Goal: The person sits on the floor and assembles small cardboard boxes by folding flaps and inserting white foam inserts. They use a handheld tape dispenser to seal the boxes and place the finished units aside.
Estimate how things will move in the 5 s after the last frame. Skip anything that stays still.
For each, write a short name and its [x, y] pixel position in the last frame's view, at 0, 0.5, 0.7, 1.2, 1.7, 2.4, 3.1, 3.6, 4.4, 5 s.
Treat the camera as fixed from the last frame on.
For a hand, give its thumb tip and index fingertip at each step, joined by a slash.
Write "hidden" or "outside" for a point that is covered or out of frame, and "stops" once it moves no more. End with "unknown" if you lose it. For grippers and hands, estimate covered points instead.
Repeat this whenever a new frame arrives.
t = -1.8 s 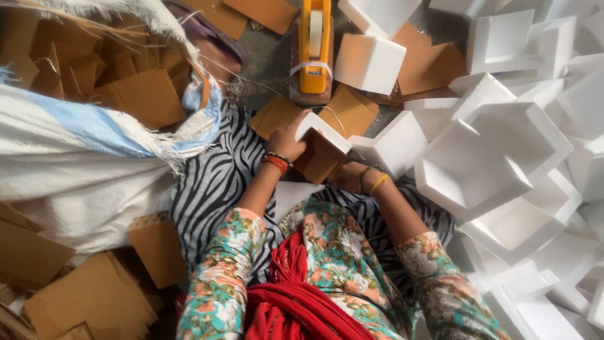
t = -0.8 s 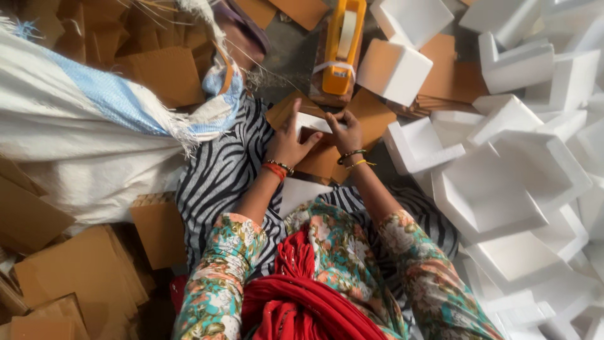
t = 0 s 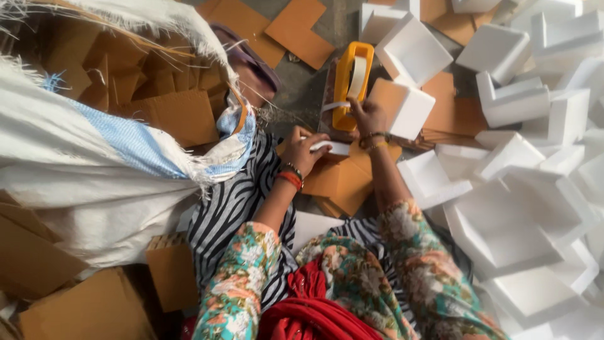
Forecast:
white foam corner piece: [328, 148] [330, 146] [332, 140] [333, 176] [325, 133] [332, 141] [338, 141] [339, 142] [340, 139] [343, 200]
brown cardboard liner: [324, 175] [320, 175] [321, 168] [323, 196] [322, 167] [324, 171] [328, 172] [330, 167] [331, 166] [326, 170]
brown cardboard cover: hidden hidden hidden [323, 162] hidden hidden hidden hidden hidden [321, 177]
left hand: [330, 150]/[326, 139] [331, 149]/[328, 135] [318, 148]/[328, 133] [312, 175]/[332, 168] [297, 166]/[287, 152] [327, 147]/[332, 130] [321, 149]/[336, 132] [324, 149]/[337, 134] [326, 152]/[337, 136] [328, 200]/[341, 198]
right hand: [353, 98]/[355, 107] [340, 157]/[346, 160] [340, 154]/[348, 137] [345, 160]/[342, 155] [345, 158]/[350, 140] [349, 96]/[348, 101] [339, 144]/[341, 137] [343, 125]/[343, 128] [346, 127]/[351, 126] [351, 166]/[349, 155]

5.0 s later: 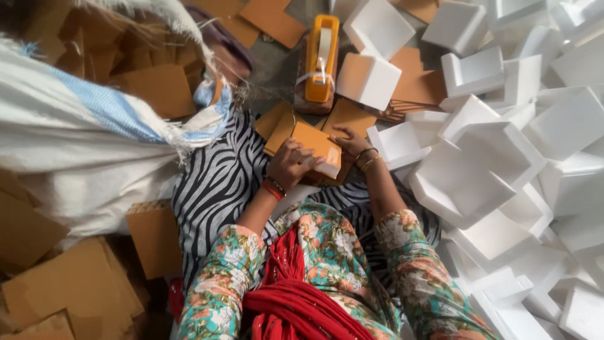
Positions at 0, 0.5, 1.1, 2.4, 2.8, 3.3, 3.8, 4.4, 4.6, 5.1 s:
white foam corner piece: [326, 167] [295, 115] [309, 111] [317, 119] [332, 142] [290, 129] [307, 117] [315, 115] [315, 111] [298, 140]
brown cardboard liner: [309, 138] [303, 138] [308, 140] [311, 144] [329, 164] hidden hidden hidden hidden hidden
brown cardboard cover: [304, 142] [298, 99] hidden hidden [326, 125] [316, 145] [323, 142] [335, 142] [334, 138] [320, 171]
left hand: [310, 162]/[322, 157] [276, 114]/[272, 108] [314, 117]/[310, 106] [301, 124]/[316, 110] [312, 142]/[313, 128] [301, 127]/[296, 115] [312, 114]/[312, 108] [330, 123]/[318, 104] [331, 122]/[321, 102] [320, 167]/[309, 138]
right hand: [334, 137]/[332, 128] [323, 122]/[325, 103] [335, 96]/[330, 91] [324, 108]/[330, 107] [354, 121]/[343, 119] [335, 104]/[337, 100] [331, 108]/[330, 107] [329, 84]/[333, 92] [330, 86]/[332, 90] [335, 130]/[323, 128]

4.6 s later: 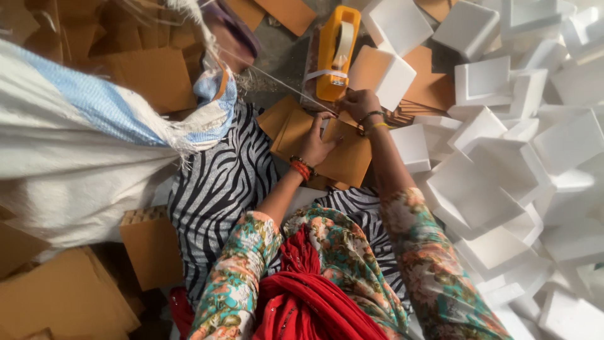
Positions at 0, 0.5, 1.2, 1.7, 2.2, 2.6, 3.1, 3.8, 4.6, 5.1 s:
white foam corner piece: [324, 127] [311, 163] [313, 199] [353, 265] hidden hidden hidden hidden hidden hidden
brown cardboard cover: [343, 156] [334, 196] [334, 225] [391, 287] hidden hidden hidden hidden hidden hidden
white foam corner piece: [410, 148] [410, 148] [410, 148] [410, 148] [410, 148] [398, 154] [370, 150] [339, 156] [348, 156] [341, 157]
brown cardboard liner: [428, 83] [428, 83] [428, 83] [428, 83] [428, 83] [428, 83] [428, 83] [428, 83] [428, 83] [412, 76]
brown cardboard cover: hidden [330, 164] [330, 164] [330, 164] [330, 164] [330, 164] [330, 164] [307, 150] [317, 143] [305, 136]
white foam corner piece: [469, 194] [469, 194] [469, 194] [469, 194] [469, 194] [469, 194] [469, 194] [469, 194] [416, 134] [399, 148]
left hand: [341, 140]/[331, 119] [336, 195]/[326, 164] [333, 244]/[335, 215] [342, 317]/[357, 280] [312, 200]/[316, 192] [284, 170]/[283, 170] [54, 143]/[48, 132] [291, 160]/[284, 143] [326, 160]/[331, 125] [317, 159]/[322, 128]
right hand: [340, 101]/[340, 104] [350, 153]/[335, 149] [324, 166]/[324, 144] [404, 270]/[384, 250] [451, 143]/[436, 123] [382, 162]/[372, 158] [388, 141]/[390, 122] [352, 145]/[348, 117] [386, 142]/[391, 127] [418, 101]/[417, 81]

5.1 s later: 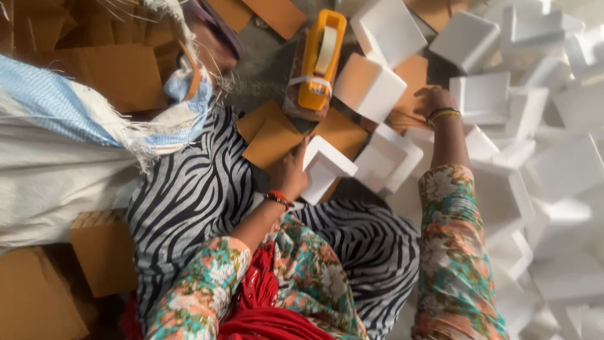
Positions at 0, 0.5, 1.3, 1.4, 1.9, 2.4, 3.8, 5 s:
white foam corner piece: [326, 167] [330, 167] [310, 148] [308, 155] [305, 148] [326, 148] [289, 136] [297, 141]
brown cardboard liner: [412, 87] [422, 84] [305, 168] [308, 166] [309, 173] [317, 161] [286, 166] [288, 167]
brown cardboard cover: [283, 144] [285, 145] [335, 130] [336, 132] [333, 134] [346, 137] hidden hidden
left hand: [299, 166]/[307, 135] [304, 164]/[311, 134] [292, 156]/[290, 152] [294, 156]/[292, 152] [295, 150]/[303, 131] [313, 154]/[306, 127] [291, 140]/[288, 126] [273, 142]/[291, 135]
right hand: [416, 114]/[417, 92] [430, 113]/[434, 84] [304, 190]/[294, 169] [307, 190]/[295, 168] [305, 201]/[296, 180] [287, 213]/[298, 173] [328, 95]/[324, 99] [316, 129]/[316, 125]

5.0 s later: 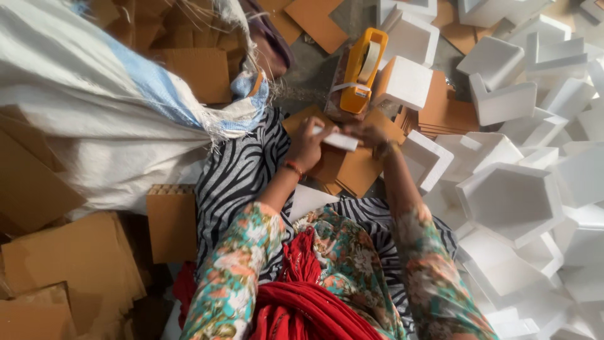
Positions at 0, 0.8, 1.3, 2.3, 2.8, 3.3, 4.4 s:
white foam corner piece: [338, 140] [323, 141] [343, 136] [347, 155] [332, 111] [349, 135] [353, 138]
brown cardboard liner: [327, 164] [327, 164] [332, 162] [334, 175] [329, 144] [330, 161] [337, 162]
left hand: [320, 138]/[337, 132] [318, 134]/[319, 119] [339, 138]/[343, 125] [337, 147]/[354, 148] [312, 131]/[305, 117] [344, 133]/[346, 127] [340, 142]/[347, 127]
right hand: [351, 134]/[349, 131] [347, 147]/[350, 130] [366, 90]/[368, 103] [355, 143]/[349, 144] [354, 138]/[361, 122] [373, 104]/[368, 106] [356, 129]/[355, 128]

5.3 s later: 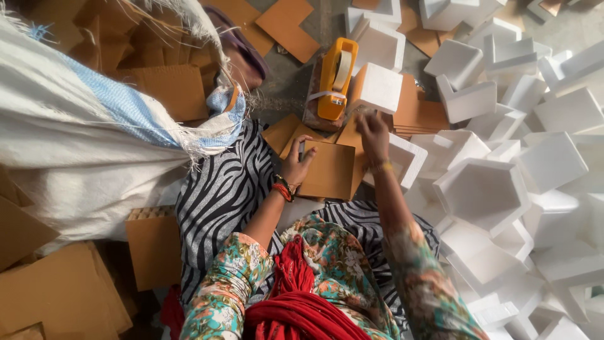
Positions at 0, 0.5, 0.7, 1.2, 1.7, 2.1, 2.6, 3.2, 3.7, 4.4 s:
white foam corner piece: [302, 149] [318, 145] [330, 142] [325, 139] [349, 191] hidden hidden hidden hidden hidden
brown cardboard cover: [327, 170] [333, 167] [344, 164] [344, 164] [367, 220] hidden hidden hidden hidden hidden
white foam corner piece: [402, 162] [402, 162] [402, 162] [402, 162] [402, 162] [402, 162] [394, 169] [348, 166] [340, 167] [343, 164]
brown cardboard cover: hidden hidden hidden hidden [329, 159] [329, 159] [329, 159] [327, 145] [345, 127] [346, 130]
left hand: [316, 149]/[310, 137] [323, 142]/[323, 136] [339, 139]/[333, 131] [342, 146]/[330, 128] [351, 237]/[362, 191] [309, 175]/[308, 163] [304, 162]/[291, 137] [316, 152]/[305, 136] [321, 168]/[330, 132] [324, 164]/[333, 130]
right hand: [358, 119]/[355, 119] [347, 139]/[347, 138] [346, 147]/[363, 132] [340, 120]/[340, 124] [360, 177]/[357, 161] [455, 138]/[462, 115] [408, 173]/[419, 145] [365, 157]/[360, 137] [399, 116]/[403, 112] [396, 125]/[400, 118]

